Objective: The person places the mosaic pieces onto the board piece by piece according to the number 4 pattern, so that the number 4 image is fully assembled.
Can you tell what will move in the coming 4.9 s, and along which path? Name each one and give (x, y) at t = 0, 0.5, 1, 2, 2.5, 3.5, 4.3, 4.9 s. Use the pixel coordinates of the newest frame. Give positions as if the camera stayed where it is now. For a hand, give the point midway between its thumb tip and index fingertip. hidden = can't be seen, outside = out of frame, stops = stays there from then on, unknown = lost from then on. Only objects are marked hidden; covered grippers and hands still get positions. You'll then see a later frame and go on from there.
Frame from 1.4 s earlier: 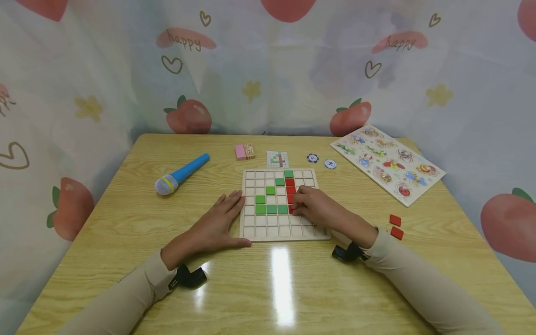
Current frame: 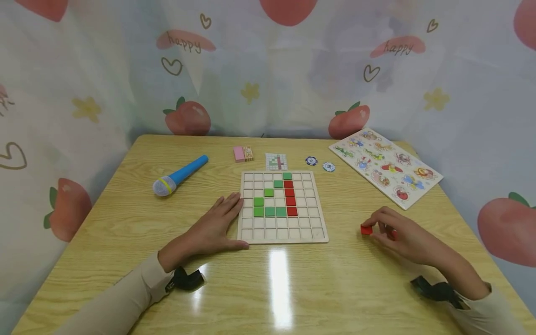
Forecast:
red square mosaic tile: (366, 230) (299, 221) (292, 221) stops
red square mosaic tile: (392, 234) (392, 234) (392, 234) (392, 234) (392, 234) (295, 232) stops
right hand: (370, 234) (303, 225) (297, 226) (398, 225) (395, 239) (298, 237) (377, 211) (400, 226)

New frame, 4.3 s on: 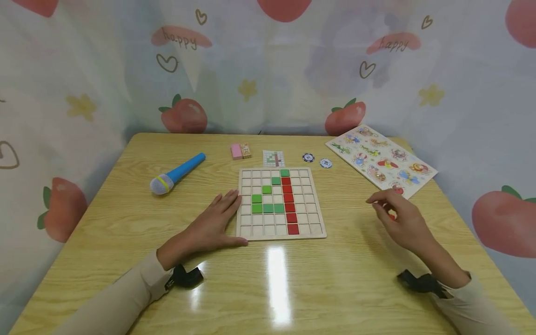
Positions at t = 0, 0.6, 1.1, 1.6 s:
red square mosaic tile: (392, 217) (389, 218) (353, 207) (300, 207)
right hand: (374, 206) (397, 221) (357, 211) (305, 210)

